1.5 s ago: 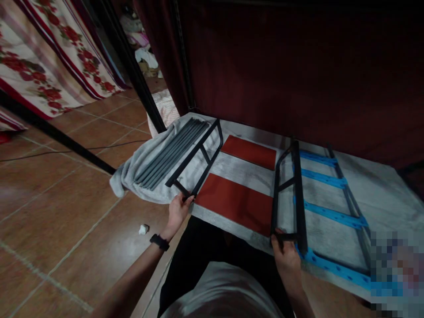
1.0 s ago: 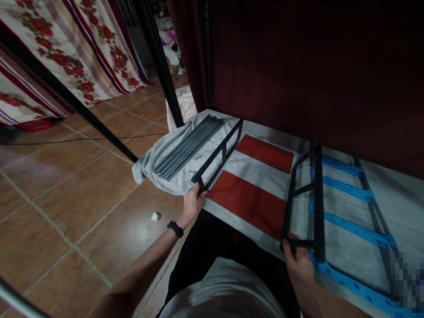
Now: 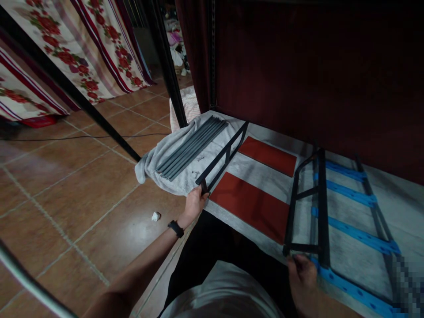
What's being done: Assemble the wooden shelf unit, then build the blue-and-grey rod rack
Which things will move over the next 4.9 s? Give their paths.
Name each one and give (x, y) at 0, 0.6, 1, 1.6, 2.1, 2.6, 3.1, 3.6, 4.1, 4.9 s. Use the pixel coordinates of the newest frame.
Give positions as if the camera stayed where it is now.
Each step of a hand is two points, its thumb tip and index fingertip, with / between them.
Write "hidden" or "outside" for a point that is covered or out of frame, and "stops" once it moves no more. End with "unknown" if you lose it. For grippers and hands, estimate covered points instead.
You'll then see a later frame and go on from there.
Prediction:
black metal side frame: (225, 156) (225, 156) (224, 154) (223, 156) (218, 158) (217, 157) (216, 158) (214, 159) (214, 159) (223, 161)
large red-brown wooden board: (250, 205) (248, 204) (247, 205) (257, 206) (260, 208) (261, 207) (260, 208) (260, 207) (257, 203) (255, 205)
right hand: (290, 261)/(292, 258) (254, 189)/(255, 189) (253, 187)/(257, 189) (259, 193)/(265, 194) (265, 195)/(271, 195) (264, 193)/(273, 194) (266, 193)/(273, 193) (265, 192)/(272, 192) (261, 189)/(267, 192) (255, 188)/(263, 191)

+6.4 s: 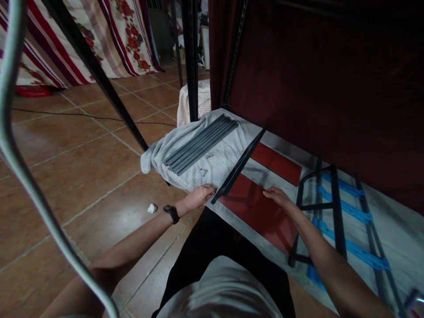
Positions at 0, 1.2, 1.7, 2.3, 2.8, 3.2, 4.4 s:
large red-brown wooden board: (258, 211) (259, 211) (259, 212) (266, 216) (269, 223) (270, 224) (266, 224)
left hand: (213, 196)/(213, 199) (213, 196)/(216, 199) (211, 197)/(215, 199) (223, 194)/(225, 190) (225, 197)/(221, 199) (221, 198)/(220, 200) (203, 178)/(203, 177)
right hand: (263, 193)/(266, 196) (263, 192)/(266, 195) (264, 192)/(268, 195) (271, 204)/(271, 203) (269, 220)/(269, 217) (270, 221)/(269, 218) (269, 225)/(271, 219)

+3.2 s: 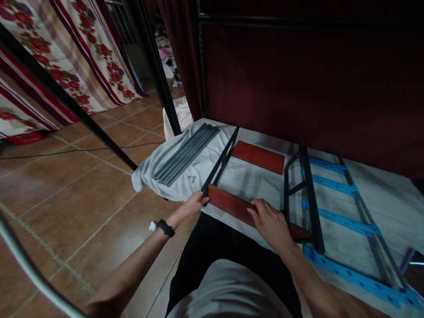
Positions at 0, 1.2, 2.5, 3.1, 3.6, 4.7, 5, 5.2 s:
small metal screw: hidden (190, 179) (199, 181) stops
left hand: (209, 199)/(208, 201) (189, 185)/(189, 183) (198, 180)/(201, 183) stops
right hand: (251, 210)/(251, 207) (250, 214)/(253, 208) (251, 215)/(255, 210) (251, 214)/(252, 210) (250, 216)/(251, 211) (210, 195)/(209, 192) stops

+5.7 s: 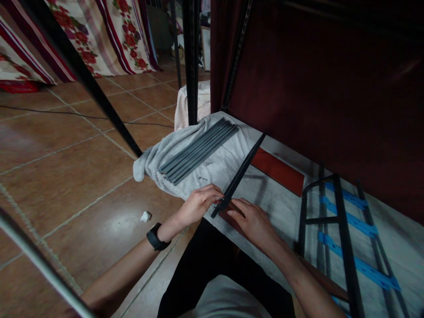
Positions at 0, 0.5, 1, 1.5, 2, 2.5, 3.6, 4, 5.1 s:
black metal side frame: (241, 173) (240, 174) (240, 174) (242, 175) (244, 174) (245, 173) (253, 169) (250, 171) (248, 174)
large red-brown wooden board: (276, 246) (275, 247) (273, 248) (279, 250) (278, 249) (279, 249) (271, 239) (278, 247) (280, 250)
left hand: (220, 197)/(225, 201) (220, 199)/(226, 204) (226, 200)/(225, 200) (226, 199)/(224, 198) (228, 199)/(225, 199) (227, 200)/(225, 200) (233, 201)/(227, 195) (232, 198)/(226, 194) (229, 200)/(226, 199)
right hand: (231, 211)/(224, 205) (231, 212)/(225, 208) (230, 212)/(226, 210) (230, 211)/(228, 207) (258, 230)/(256, 224) stops

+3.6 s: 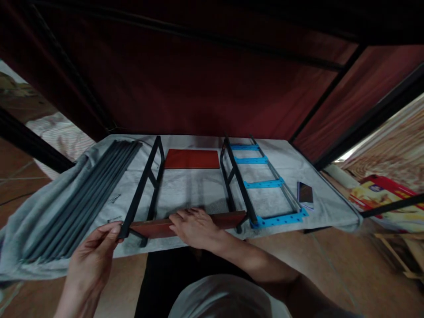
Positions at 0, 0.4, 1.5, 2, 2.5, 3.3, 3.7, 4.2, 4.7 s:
black metal side frame: (147, 179) (144, 183) (141, 188) (141, 188) (143, 188) (149, 188) (150, 187) (150, 182) (150, 180)
large red-brown wooden board: (189, 225) (196, 226) (198, 228) (198, 228) (198, 228) (195, 230) (194, 228) stops
left hand: (125, 226)/(121, 224) (120, 226)/(122, 223) (119, 229)/(122, 229) (118, 230)/(121, 226) (119, 233)/(124, 229) (138, 245)/(141, 247) (139, 243)/(142, 246) (139, 242)/(141, 243) (139, 241)/(142, 242)

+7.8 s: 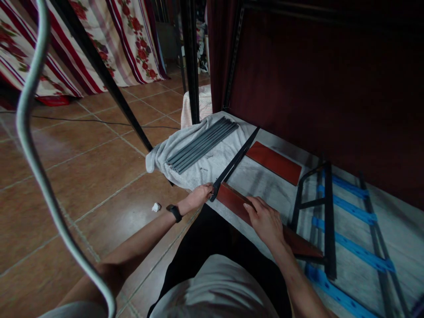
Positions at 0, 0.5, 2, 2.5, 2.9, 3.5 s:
left hand: (210, 194)/(212, 197) (210, 194)/(212, 197) (210, 195)/(212, 198) (218, 179)/(218, 184) stops

